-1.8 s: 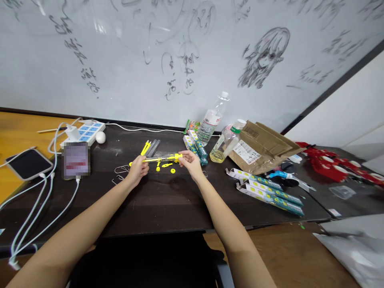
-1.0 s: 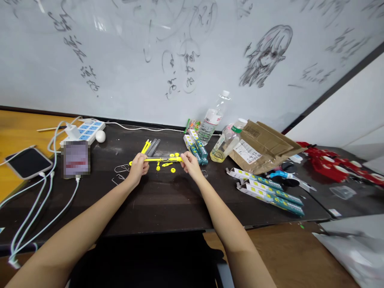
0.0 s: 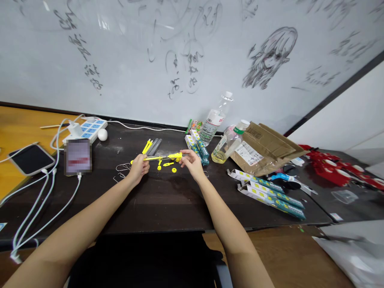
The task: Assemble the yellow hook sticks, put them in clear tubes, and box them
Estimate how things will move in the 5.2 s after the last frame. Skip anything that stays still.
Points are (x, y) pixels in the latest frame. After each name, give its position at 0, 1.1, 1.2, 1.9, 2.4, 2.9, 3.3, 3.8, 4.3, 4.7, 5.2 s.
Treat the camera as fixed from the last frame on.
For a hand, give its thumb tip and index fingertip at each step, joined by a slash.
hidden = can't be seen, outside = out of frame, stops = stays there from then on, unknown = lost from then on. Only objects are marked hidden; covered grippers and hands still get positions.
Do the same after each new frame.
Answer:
right hand: (181, 158)/(181, 153) (181, 156)/(182, 156) (182, 157)/(183, 154) (183, 156)/(181, 153) (181, 162)/(179, 159) (176, 169)/(174, 167) (181, 162)/(180, 160) (181, 157)/(181, 154) (180, 157)/(181, 156) (181, 157)/(183, 162) (184, 155)/(183, 160)

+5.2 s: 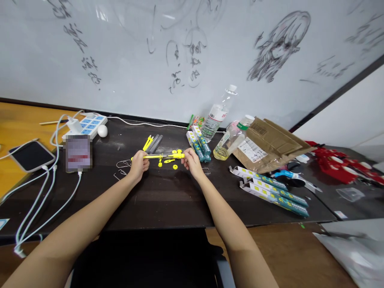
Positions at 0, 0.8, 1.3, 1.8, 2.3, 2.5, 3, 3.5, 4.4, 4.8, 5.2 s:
yellow hook stick with clear tube: (160, 157) (159, 156) (163, 158) (147, 140) (166, 159) (165, 159) (160, 157) (162, 156) (161, 156) (164, 159) (161, 155)
left hand: (147, 156)/(144, 157) (147, 155)/(144, 157) (150, 155)/(146, 157) (136, 146)/(131, 153) (154, 159)/(151, 161) (152, 158)/(149, 159) (149, 156)/(146, 157) stops
right hand: (185, 152)/(184, 157) (183, 154)/(184, 157) (191, 149)/(189, 164) (196, 147)/(191, 151) (189, 150)/(189, 152) (188, 150)/(187, 154) (184, 152)/(186, 157) (186, 152)/(187, 152) (184, 152)/(186, 155) (186, 151)/(187, 167) (182, 154)/(182, 150)

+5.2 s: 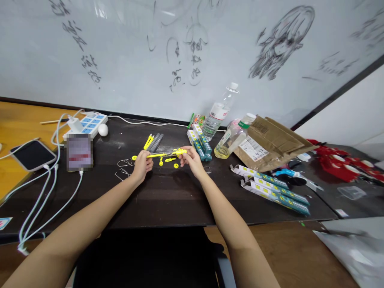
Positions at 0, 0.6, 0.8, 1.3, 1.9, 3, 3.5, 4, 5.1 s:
yellow hook stick with clear tube: (162, 154) (169, 156) (171, 158) (173, 160) (175, 165) (176, 164) (175, 163) (173, 167) (162, 176)
left hand: (151, 154)/(148, 156) (164, 161)/(164, 155) (166, 166)/(165, 160) (169, 168)/(170, 168) (171, 171)/(172, 169) (173, 173)/(172, 168) (171, 170)/(171, 168) (174, 175)/(171, 171) (172, 168)/(173, 160)
right hand: (183, 153)/(182, 149) (191, 147)/(190, 150) (190, 148)/(189, 149) (191, 147)/(186, 146) (192, 147)/(188, 148) (193, 146)/(188, 148) (191, 147)/(188, 147) (186, 150)/(187, 154) (176, 159)/(179, 161)

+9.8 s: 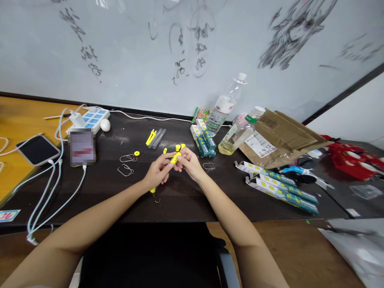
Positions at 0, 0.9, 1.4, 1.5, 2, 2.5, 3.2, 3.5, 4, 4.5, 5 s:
yellow hook stick with clear tube: (166, 172) (166, 169) (168, 170) (168, 170) (168, 171) (167, 172) (167, 171) (167, 170) (164, 172) (164, 173) (166, 198)
left hand: (172, 165)/(175, 154) (168, 166)/(168, 154) (171, 166)/(173, 155) (171, 166)/(173, 155) (173, 167)/(175, 156) (174, 167)/(176, 156) (173, 167)/(175, 156) (172, 167)/(174, 156) (172, 160)/(173, 152) (170, 160)/(173, 157) (178, 194)/(189, 194)
right hand: (177, 157)/(180, 157) (179, 159)/(173, 152) (180, 155)/(173, 151) (179, 155)/(173, 152) (181, 154)/(177, 154) (179, 154)/(181, 153) (178, 156)/(180, 153) (179, 156)/(178, 155) (180, 152)/(178, 150) (175, 158)/(175, 159) (132, 180)/(129, 171)

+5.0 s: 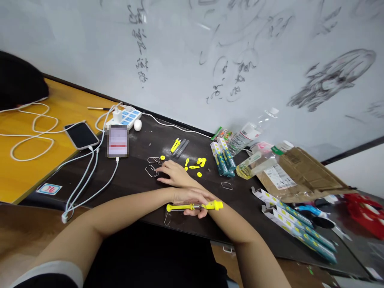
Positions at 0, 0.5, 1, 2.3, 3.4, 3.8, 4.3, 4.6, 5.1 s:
yellow hook stick with clear tube: (194, 206) (191, 207) (189, 188) (185, 180) stops
metal wire loop: (151, 172) (156, 168) (189, 154) hidden hidden hidden hidden hidden hidden
left hand: (209, 206)/(217, 208) (203, 209)/(211, 211) (202, 183)/(206, 185) (199, 172)/(194, 167) (198, 171)/(197, 171) (202, 174)/(201, 168) (200, 173)/(202, 166) (199, 171)/(201, 165) (200, 172)/(199, 169)
right hand: (159, 181)/(156, 172) (161, 171)/(161, 173) (189, 160)/(190, 159) (199, 173)/(199, 174) (201, 174)/(198, 168) (203, 176)/(200, 171) (203, 175)/(200, 169) (205, 174)/(207, 173) (206, 173)/(205, 173)

